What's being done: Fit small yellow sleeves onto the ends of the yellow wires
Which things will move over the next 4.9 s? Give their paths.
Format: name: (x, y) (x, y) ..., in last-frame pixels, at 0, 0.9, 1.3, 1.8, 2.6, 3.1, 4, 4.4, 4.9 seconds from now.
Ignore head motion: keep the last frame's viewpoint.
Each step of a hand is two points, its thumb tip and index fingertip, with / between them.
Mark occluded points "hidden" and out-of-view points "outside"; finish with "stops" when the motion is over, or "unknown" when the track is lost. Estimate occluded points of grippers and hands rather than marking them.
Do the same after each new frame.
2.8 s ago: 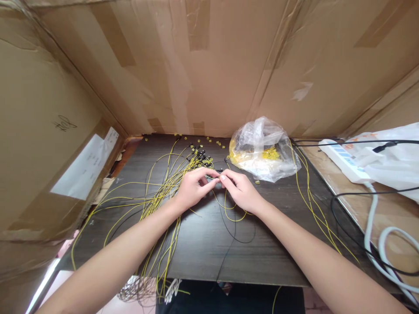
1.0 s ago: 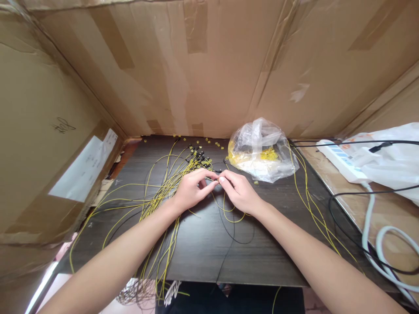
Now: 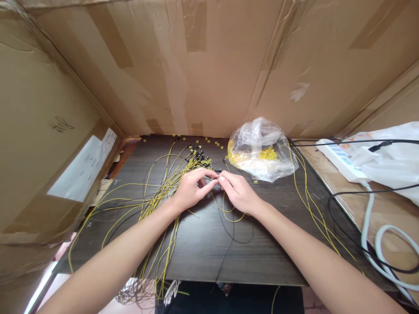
right hand: (220, 177)/(223, 189) (220, 175)/(222, 189) (219, 179)/(219, 182) (218, 179)/(217, 180) (217, 177)/(218, 184) (218, 176)/(221, 188) stops

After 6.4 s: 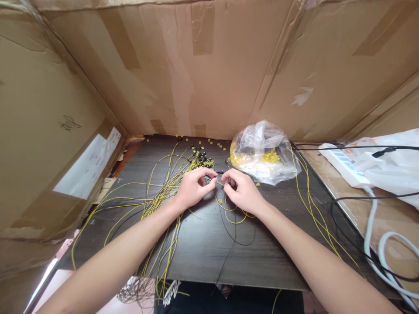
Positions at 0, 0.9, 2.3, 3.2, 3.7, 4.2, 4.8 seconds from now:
small yellow sleeve: (221, 201) (220, 181) (220, 180) (220, 179) (220, 179) hidden hidden
right hand: (226, 185)/(223, 184) (221, 183)/(219, 184) (220, 181)/(219, 178) (219, 180)/(220, 178) stops

